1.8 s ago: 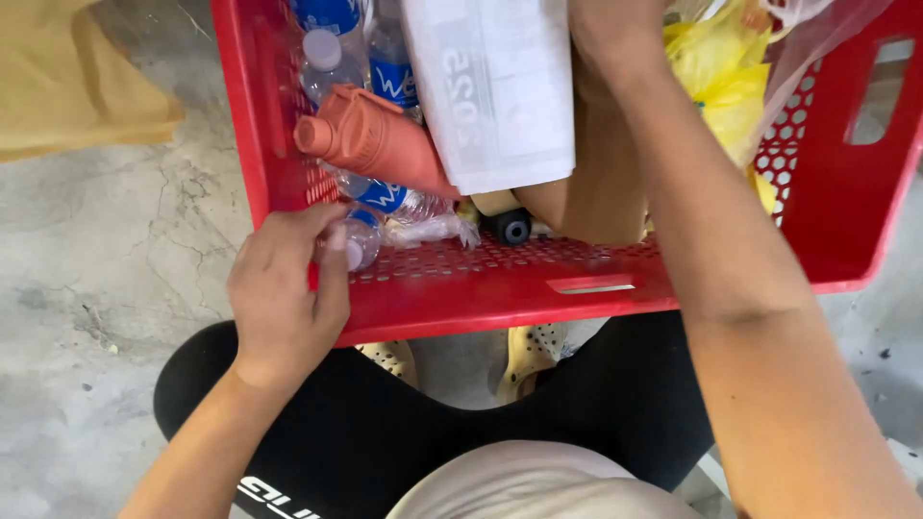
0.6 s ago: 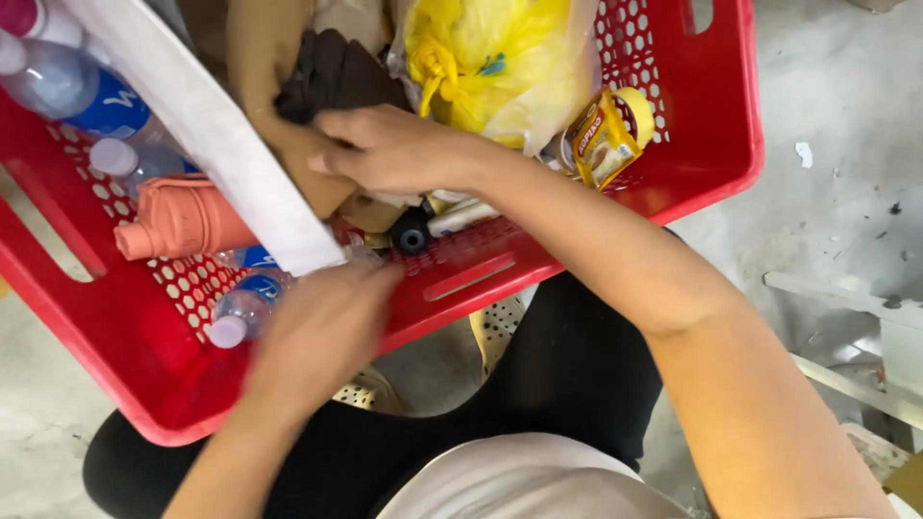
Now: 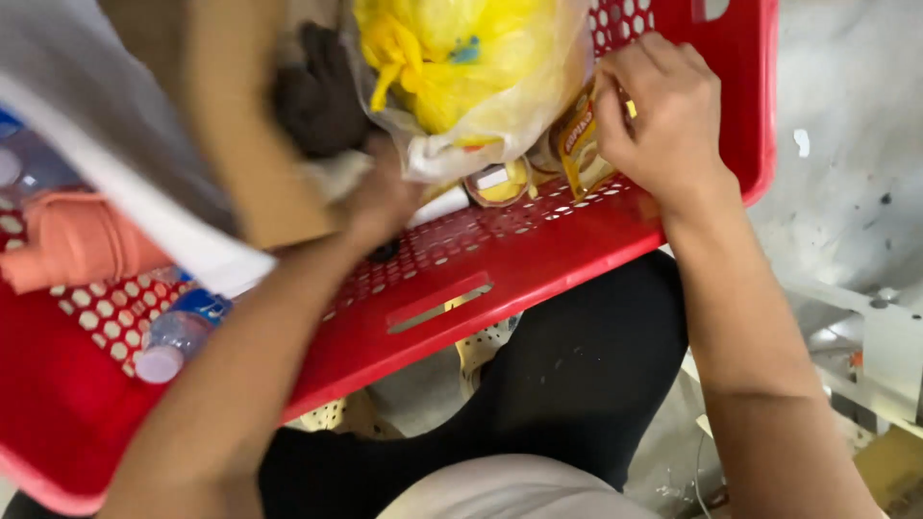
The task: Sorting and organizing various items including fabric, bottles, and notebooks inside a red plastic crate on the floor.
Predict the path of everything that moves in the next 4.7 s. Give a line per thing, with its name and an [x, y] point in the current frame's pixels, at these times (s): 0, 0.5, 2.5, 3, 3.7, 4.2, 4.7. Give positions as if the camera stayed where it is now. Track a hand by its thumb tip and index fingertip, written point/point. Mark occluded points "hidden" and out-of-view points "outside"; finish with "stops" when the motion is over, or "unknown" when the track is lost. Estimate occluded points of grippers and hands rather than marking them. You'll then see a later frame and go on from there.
yellow Kopiko sachet: [584, 144] [598, 138] [725, 63] [831, 20] outside [815, 6] [790, 3]
tan fabric piece: [238, 123] [189, 59] stops
knotted yellow plastic bag: [454, 58] [454, 58] [412, 13] outside outside stops
translucent plastic bag: [483, 115] [483, 115] [515, 85] [466, 60] [480, 47] stops
bunch of tape rings: [618, 114] [618, 114] [618, 114] [618, 114] [622, 115] [667, 119] [634, 119]
white glue bottle with orange tip: hidden [400, 181] [377, 255] stops
left hand: [429, 162]/[399, 158] [387, 206]/[374, 193] [447, 110]/[518, 75] [510, 104]/[530, 79] [507, 141]/[527, 134] [473, 181]/[468, 162] [516, 156]/[522, 141]
right hand: [608, 78]/[607, 79] [629, 64]/[622, 65] [797, 36]/[788, 83] [862, 26]/outside [830, 25]/[835, 8] [814, 34]/[836, 2] [804, 34]/[815, 5]

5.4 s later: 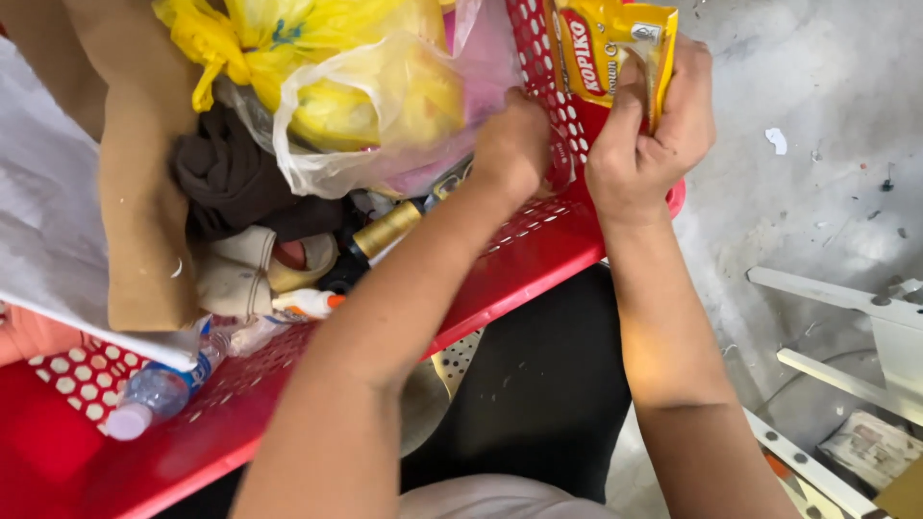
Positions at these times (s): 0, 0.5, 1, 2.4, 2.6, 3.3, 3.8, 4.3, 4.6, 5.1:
yellow Kopiko sachet: [613, 50] [457, 172] [316, 87] [521, 149] [433, 122] [203, 123] [223, 139] hidden hidden hidden
tan fabric piece: [137, 159] [137, 159] [137, 159] [167, 152] [98, 294] outside outside outside outside outside
dark brown cloth: [238, 176] [238, 176] [238, 176] [305, 254] [169, 414] outside outside outside outside outside
cream cloth: [235, 274] [235, 274] [235, 274] hidden hidden [87, 467] [145, 376] [139, 360] [135, 362] [122, 370]
bunch of tape rings: [548, 166] [525, 170] [503, 175] stops
left hand: [531, 130]/[528, 118] [320, 305]/[307, 267] [327, 338]/[305, 299] [279, 279]/[262, 214] [142, 433]/[88, 310] outside outside outside outside outside
right hand: [639, 68]/[637, 50] [477, 174]/[454, 168] [328, 51]/[326, 26] [564, 138]/[543, 104] [496, 121]/[463, 100] [245, 108]/[210, 96] [211, 117]/[201, 51] [199, 141]/[176, 103] [194, 141]/[174, 99] [264, 148]/[260, 112]

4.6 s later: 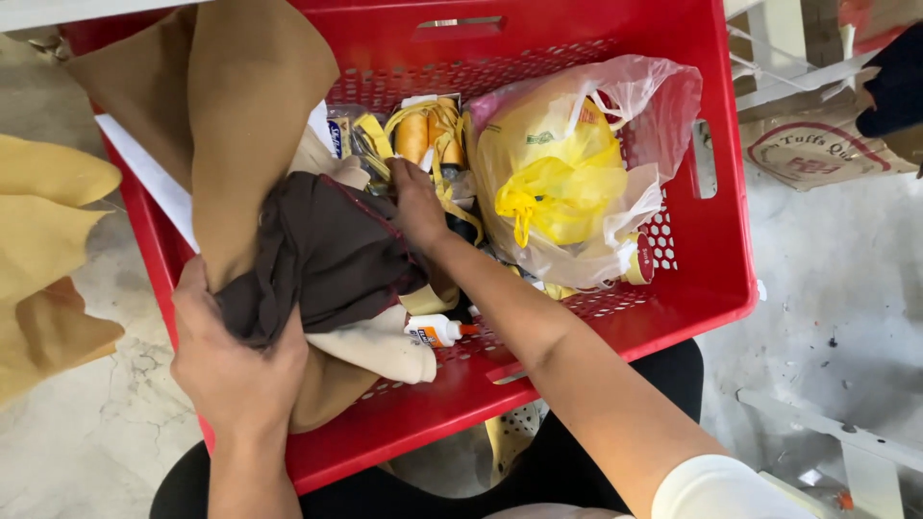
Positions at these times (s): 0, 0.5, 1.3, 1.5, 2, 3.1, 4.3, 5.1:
tan fabric piece: [231, 130] [231, 134] [226, 141] [229, 152] [221, 159] [224, 166] [351, 200] [428, 171]
dark brown cloth: [325, 257] [322, 255] [327, 256] [331, 258] [327, 263] [328, 265] [417, 289] [536, 188]
cream cloth: [378, 347] [377, 350] [372, 356] [373, 358] [373, 368] [371, 371] hidden [494, 262]
knotted yellow plastic bag: [555, 176] [555, 176] [555, 176] [573, 170] [585, 176] [569, 188] [619, 205] [619, 205]
translucent plastic bag: [591, 156] [591, 156] [591, 156] [587, 152] [579, 148] [575, 152] [644, 174] [644, 174]
left hand: [288, 307]/[195, 262] [292, 306]/[199, 259] [289, 308]/[201, 257] [294, 311]/[204, 257] [295, 317]/[204, 265] [295, 318]/[202, 267] [436, 333]/[362, 282] [473, 314]/[428, 285]
right hand: [391, 191]/[387, 160] [422, 208]/[424, 182] [448, 205]/[457, 186] [460, 187]/[456, 184] [501, 142]/[498, 136] [502, 142]/[513, 138] [430, 420]/[443, 294] [533, 229]/[532, 212]

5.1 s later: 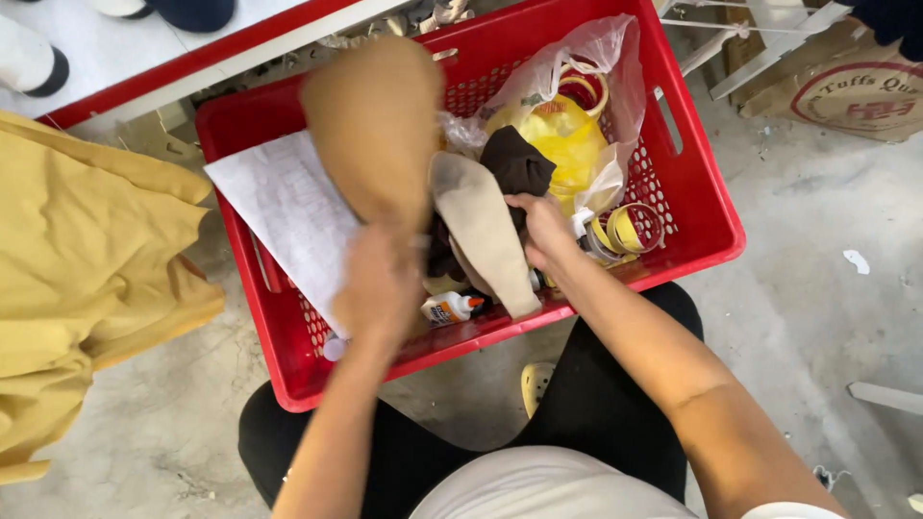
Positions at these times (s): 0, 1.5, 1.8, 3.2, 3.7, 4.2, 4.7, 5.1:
tan fabric piece: [375, 144] [372, 194] stops
dark brown cloth: [512, 166] [451, 188] stops
cream cloth: [483, 231] [432, 227] stops
knotted yellow plastic bag: [560, 144] [554, 150] [560, 160] [631, 122] [576, 170] [586, 98] [582, 104] [596, 105]
translucent plastic bag: [570, 115] [570, 122] [586, 125] [543, 162] [561, 124] [540, 158] [548, 167] [548, 151]
pink book: hidden hidden hidden [569, 119] [569, 119] [569, 119] [612, 111] [564, 119]
left hand: [420, 240]/[394, 228] [529, 170]/[530, 157] [544, 181]/[537, 171] [482, 186]/[476, 133] [483, 147]/[483, 84] [521, 239]/[519, 228] [506, 192]/[492, 171] [495, 179]/[487, 167]
right hand: [502, 195]/[510, 185] [868, 263]/[894, 271] [556, 217]/[571, 143] [680, 67]/[689, 48] [604, 135]/[604, 115] [608, 97]/[614, 90] [597, 116]/[609, 100] [570, 154]/[584, 117]

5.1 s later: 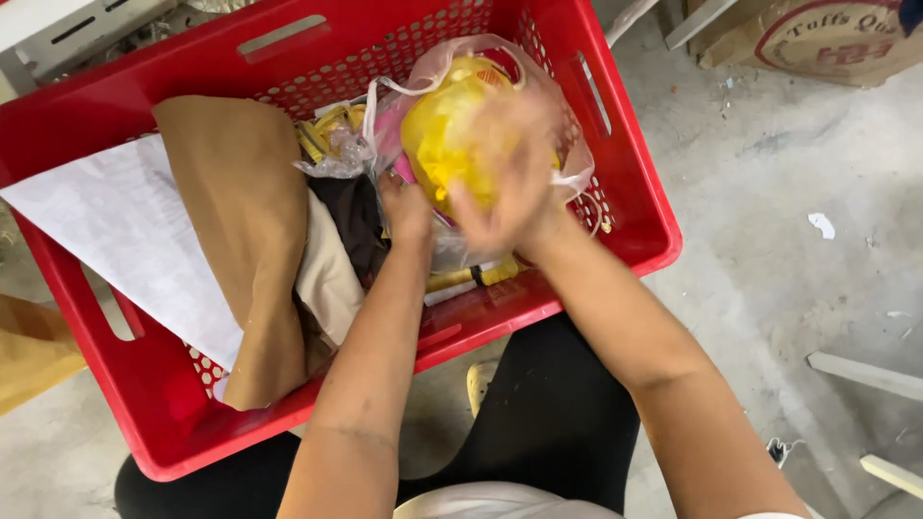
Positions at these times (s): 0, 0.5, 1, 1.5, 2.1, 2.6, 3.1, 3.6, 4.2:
knotted yellow plastic bag: [454, 137] [518, 110] [531, 99] [519, 107] [482, 122] [498, 115] [522, 103] [509, 99] [496, 135]
translucent plastic bag: [469, 144] [432, 143] [411, 146] [409, 149] [392, 153] [454, 187] stops
red spiral notebook: hidden hidden hidden hidden hidden [406, 173] [416, 168] [424, 178] [304, 106]
pink book: [408, 161] [405, 111] [401, 110] [413, 107] [371, 117] [384, 113] [410, 99] [417, 93] hidden
left hand: [412, 180]/[405, 162] [432, 148]/[449, 114] [415, 216]/[417, 213] [416, 232]/[426, 218] [411, 240]/[414, 229] [412, 195]/[407, 189] [428, 184]/[420, 173] [436, 203]/[425, 192] [282, 204]/[244, 195]
right hand: [452, 184]/[464, 136] [467, 195]/[446, 174] [475, 177]/[469, 164] [467, 199]/[459, 174] [439, 216]/[421, 209] [444, 199]/[436, 190] [462, 182]/[459, 173] [461, 181]/[453, 172] [425, 151]/[413, 92]

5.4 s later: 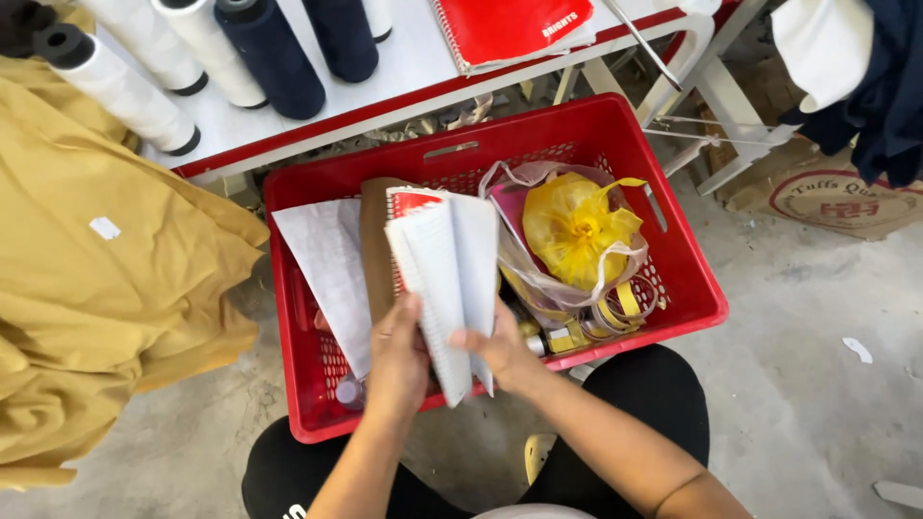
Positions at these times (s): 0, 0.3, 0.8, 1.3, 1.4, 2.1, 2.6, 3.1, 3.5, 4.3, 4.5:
red spiral notebook: [443, 288] [416, 288] [435, 295] [432, 263] [422, 246] outside [508, 7] [516, 25] [508, 25] [495, 25] [498, 21]
left hand: [413, 296]/[436, 298] [322, 282]/[359, 267] [349, 285]/[380, 275] [390, 280]/[395, 261] [388, 270]/[390, 249] [392, 357]/[375, 336] stops
right hand: [445, 333]/[459, 284] [507, 261]/[474, 262] [517, 257]/[473, 258] [525, 271]/[477, 266] [511, 297]/[493, 262] outside/[571, 2] [593, 49]/[593, 59] [566, 16]/[552, 38] [563, 36]/[555, 50] [553, 42]/[552, 44] [561, 39]/[579, 24]

